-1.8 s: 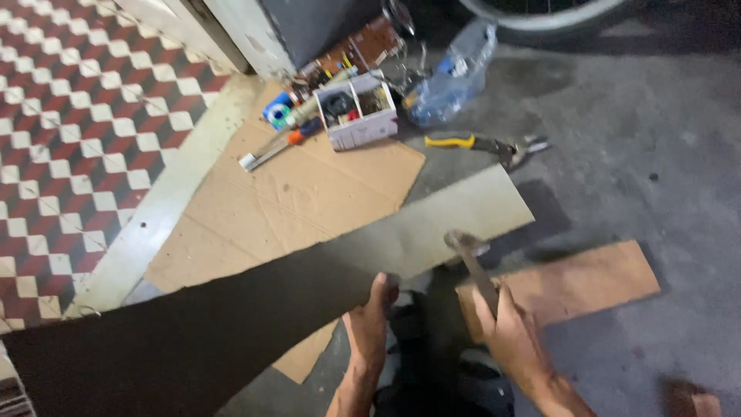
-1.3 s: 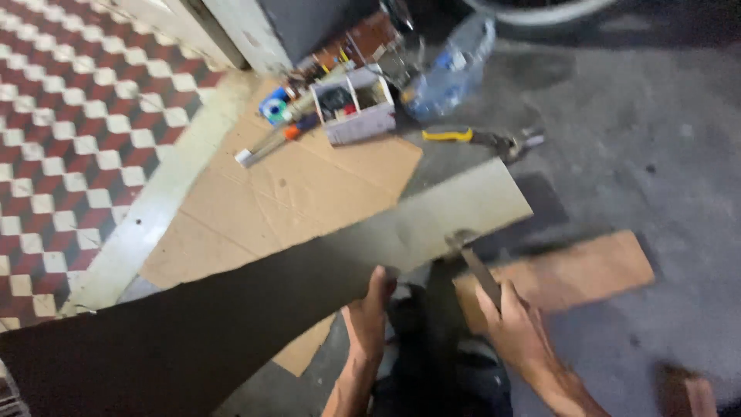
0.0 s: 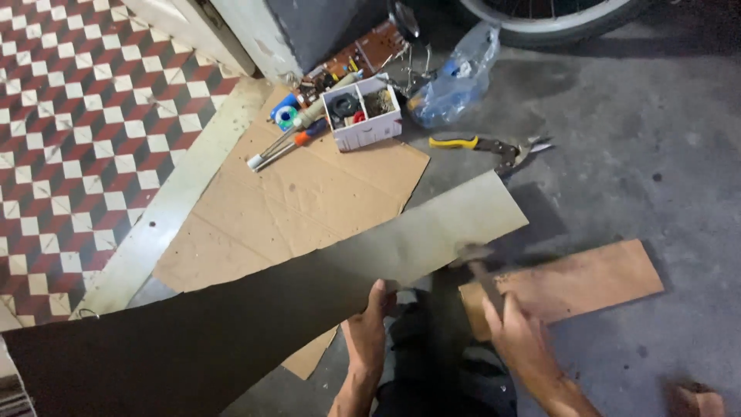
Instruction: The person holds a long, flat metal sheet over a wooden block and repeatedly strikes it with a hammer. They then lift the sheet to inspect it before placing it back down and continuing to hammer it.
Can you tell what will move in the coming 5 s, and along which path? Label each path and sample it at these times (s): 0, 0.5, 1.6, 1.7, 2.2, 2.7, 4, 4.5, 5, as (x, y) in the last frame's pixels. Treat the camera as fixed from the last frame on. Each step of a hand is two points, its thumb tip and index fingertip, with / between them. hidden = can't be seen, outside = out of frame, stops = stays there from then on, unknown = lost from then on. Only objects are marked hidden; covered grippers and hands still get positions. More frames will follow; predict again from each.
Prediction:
long metal sheet: (289, 301) (290, 303) (282, 315) (279, 312) (274, 319) (274, 326) (271, 330) stops
left hand: (379, 283)/(374, 280) (380, 284)/(392, 290) (374, 295)/(375, 293) (371, 296)/(347, 284) (366, 301)/(366, 297) (366, 305)/(359, 305) (362, 311)/(357, 305) (364, 309)/(362, 308) (363, 312)/(342, 295)

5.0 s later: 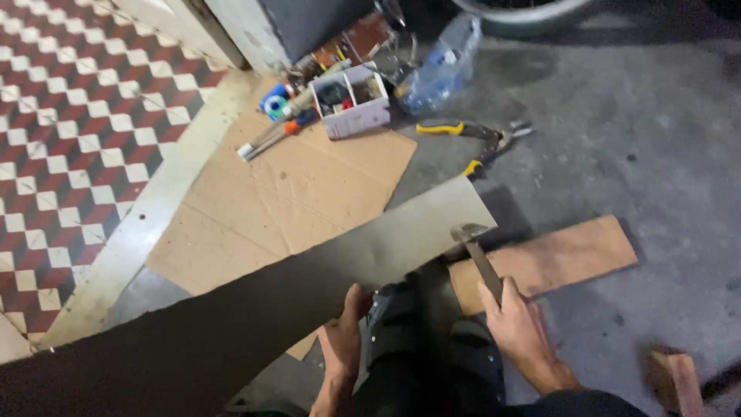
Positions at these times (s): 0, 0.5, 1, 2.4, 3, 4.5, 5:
long metal sheet: (264, 310) (258, 320) (258, 318) (249, 339) (250, 335) (242, 342) (236, 342)
left hand: (356, 290)/(335, 277) (349, 297)/(355, 304) (350, 294)/(351, 299) (338, 311)/(320, 309) (337, 312)/(312, 322) (330, 319)/(315, 310) (327, 317)/(331, 328)
right hand: (482, 287)/(496, 301) (477, 284)/(499, 296) (476, 295)/(491, 304) (479, 288)/(494, 296) (484, 290)/(499, 296) (485, 294)/(497, 303) (477, 277)/(498, 286)

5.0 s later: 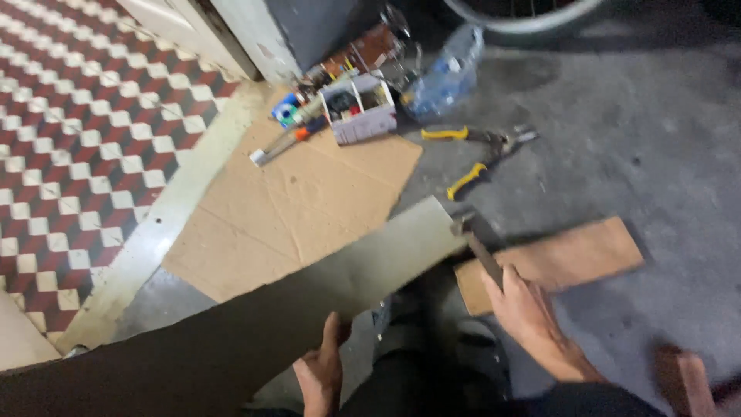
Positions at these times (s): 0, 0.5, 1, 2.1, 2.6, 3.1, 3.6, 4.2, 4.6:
long metal sheet: (247, 339) (247, 339) (241, 347) (239, 338) (293, 292) (280, 283) (301, 245) (306, 257) (315, 255)
hammer with wooden handle: (490, 264) (490, 283) (490, 276) (496, 284) hidden hidden hidden hidden hidden
left hand: (335, 316)/(339, 328) (334, 319)/(346, 358) (328, 325)/(334, 356) (319, 312)/(290, 324) (325, 302)/(328, 296) (327, 284)/(335, 286) (351, 253)/(348, 253) (352, 249)/(353, 243) (355, 249)/(359, 246)
right hand: (484, 279)/(505, 288) (486, 297)/(500, 308) (486, 290)/(500, 297) (493, 300)/(512, 318) (610, 321)/(600, 335) (524, 230)/(503, 212) (514, 242)/(495, 209) (491, 263)/(471, 221) (491, 269)/(477, 220)

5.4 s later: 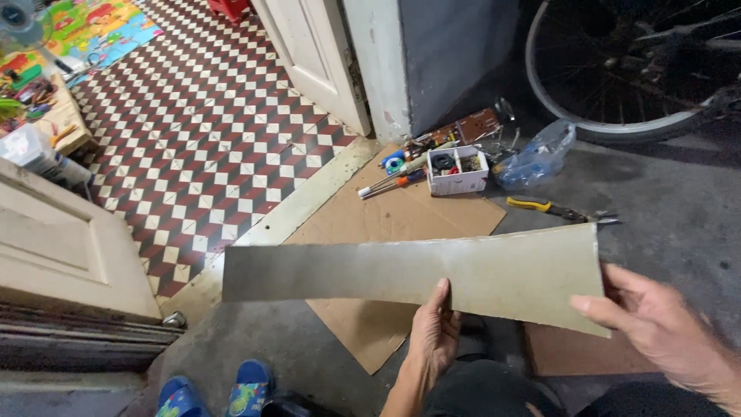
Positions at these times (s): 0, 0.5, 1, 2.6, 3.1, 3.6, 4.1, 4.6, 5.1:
long metal sheet: (411, 272) (400, 278) (390, 279) hidden hidden hidden (477, 316) (490, 339) (494, 336)
flat wooden plank: (591, 351) (591, 351) (591, 351) (591, 351) (591, 351) (609, 358) (627, 354) stops
dark round metal anvil: hidden hidden hidden (531, 312) (504, 238) stops
left hand: (445, 279)/(445, 282) (439, 283)/(438, 286) (429, 285)/(434, 286) unknown
right hand: (576, 301)/(560, 265) (578, 295)/(550, 271) (580, 297)/(552, 275) (523, 337)/(548, 304) (522, 276)/(541, 250) (710, 378)/(723, 364) (641, 377)/(631, 381) (647, 366)/(645, 366) (645, 370)/(645, 370)

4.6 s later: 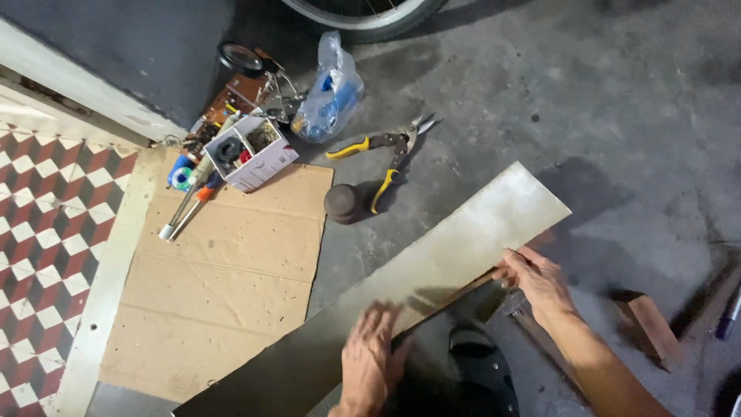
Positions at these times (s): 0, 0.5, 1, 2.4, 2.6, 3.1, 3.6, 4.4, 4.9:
hammer with wooden handle: (538, 339) (538, 339) (538, 339) (538, 339) (538, 339) (538, 339) (535, 331) (526, 286) (472, 294)
small wooden block: (654, 328) (654, 328) (654, 328) (569, 287) (535, 280) (439, 265) (436, 267) (442, 269) (435, 270)
left hand: (414, 339)/(402, 306) (374, 355)/(362, 279) (370, 351)/(361, 279) (374, 349)/(363, 279) (374, 349)/(363, 279) (413, 315)/(388, 261) (453, 282)/(431, 247) (448, 282)/(441, 252) (451, 283)/(440, 252)
right hand: (504, 251)/(506, 245) (503, 256)/(507, 249) (539, 348)/(553, 329) (564, 300)/(587, 285) (532, 299)/(556, 275) (432, 281)/(452, 258) (520, 345)/(542, 323) (506, 307)/(523, 284) (474, 310)/(489, 297)

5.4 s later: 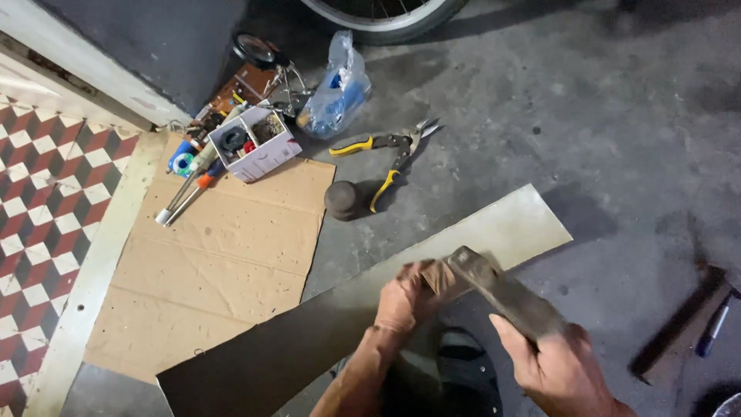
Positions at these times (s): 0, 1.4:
hammer with wooden handle: (519, 305) (473, 286)
small wooden block: (435, 278) (422, 263)
left hand: (440, 297)/(435, 267) (430, 289)/(421, 260)
right hand: (501, 325)/(513, 328) (457, 305)/(477, 298)

